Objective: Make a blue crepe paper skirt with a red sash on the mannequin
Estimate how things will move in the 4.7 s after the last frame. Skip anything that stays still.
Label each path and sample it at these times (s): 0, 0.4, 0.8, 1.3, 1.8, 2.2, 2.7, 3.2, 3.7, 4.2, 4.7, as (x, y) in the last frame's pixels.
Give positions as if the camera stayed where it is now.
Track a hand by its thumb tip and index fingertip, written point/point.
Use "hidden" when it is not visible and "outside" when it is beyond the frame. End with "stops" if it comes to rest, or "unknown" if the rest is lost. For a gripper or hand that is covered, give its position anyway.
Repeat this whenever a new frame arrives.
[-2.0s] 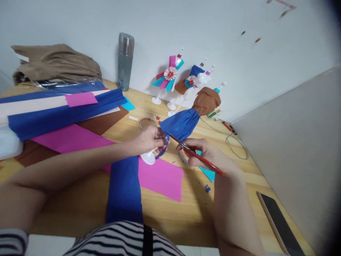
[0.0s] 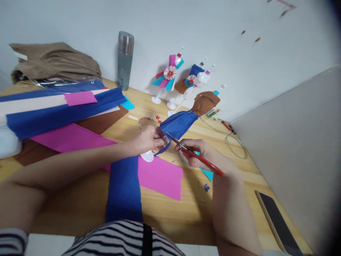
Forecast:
mannequin with blue paper skirt and brown top: (187, 119) (187, 120) (188, 120) (188, 120) (188, 121) (189, 121) (188, 122) (181, 117) (169, 104) (162, 104) (163, 109)
scissors with red and yellow handles: (195, 155) (194, 155) (195, 155) (196, 156) (195, 157) (195, 157) (194, 157) (198, 165) (209, 165) (196, 148) (203, 148)
thin blue crepe paper strip: hidden hidden hidden hidden hidden hidden hidden (167, 158) (177, 153) (179, 140) (167, 149)
left hand: (165, 144)/(164, 142) (166, 144)/(165, 142) (166, 144)/(165, 142) (167, 145)/(166, 143) (166, 145)/(167, 142) (165, 145)/(167, 142) (165, 145)/(167, 142) (170, 140)/(165, 141) (166, 129)/(163, 134) (166, 124)/(162, 129) (166, 130)/(164, 133)
right hand: (184, 165)/(178, 156) (181, 164)/(179, 156) (181, 165)/(181, 158) (183, 162)/(176, 156) (183, 164)/(174, 156) (185, 166)/(176, 158) (182, 167)/(178, 159) (184, 179)/(192, 171) (194, 171)/(197, 164) (183, 154)/(190, 147) (187, 151)/(192, 144)

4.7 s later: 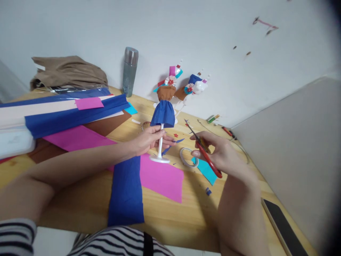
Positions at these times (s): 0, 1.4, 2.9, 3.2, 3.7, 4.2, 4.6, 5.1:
mannequin with blue paper skirt and brown top: (164, 112) (178, 118) (182, 125) stops
scissors with red and yellow handles: (202, 148) (202, 160) (201, 159) (202, 159) (202, 160) (203, 160) stops
left hand: (167, 132)/(165, 134) (177, 143)/(175, 146) (176, 151)/(177, 152) (174, 150)/(177, 152) (175, 150)/(169, 151) (174, 151)/(168, 152) stops
right hand: (187, 151)/(192, 145) (197, 167)/(181, 157) (188, 167)/(184, 163) (193, 166)/(186, 164) (197, 170)/(186, 165) (197, 165)/(183, 161) (192, 166)/(182, 162) (201, 167)/(185, 164)

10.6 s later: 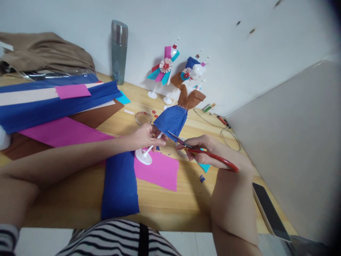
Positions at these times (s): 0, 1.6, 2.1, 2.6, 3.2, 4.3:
mannequin with blue paper skirt and brown top: (175, 117) (173, 117) (170, 114) (165, 107) (166, 109) (158, 105)
scissors with red and yellow handles: (201, 151) hidden (198, 157) (186, 150) (179, 152) (179, 152)
left hand: (165, 144)/(162, 142) (165, 145)/(162, 142) (168, 143)/(162, 140) (166, 134)/(164, 134) (167, 136)/(163, 135) (164, 129)/(161, 131)

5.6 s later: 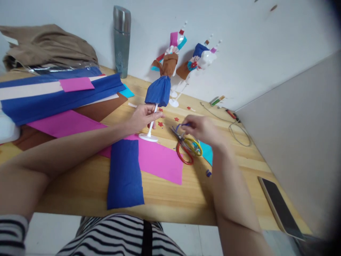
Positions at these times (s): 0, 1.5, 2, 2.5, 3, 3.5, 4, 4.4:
mannequin with blue paper skirt and brown top: (160, 90) (167, 97) (166, 97) (172, 91) (174, 100) (179, 105) (183, 106) (182, 107)
left hand: (163, 115)/(161, 120) (167, 120)/(167, 125) (166, 122)/(166, 126) (168, 116)/(163, 122) (166, 123)/(164, 128) (170, 114)/(169, 121) (165, 105)/(162, 109) (172, 115)/(167, 113)

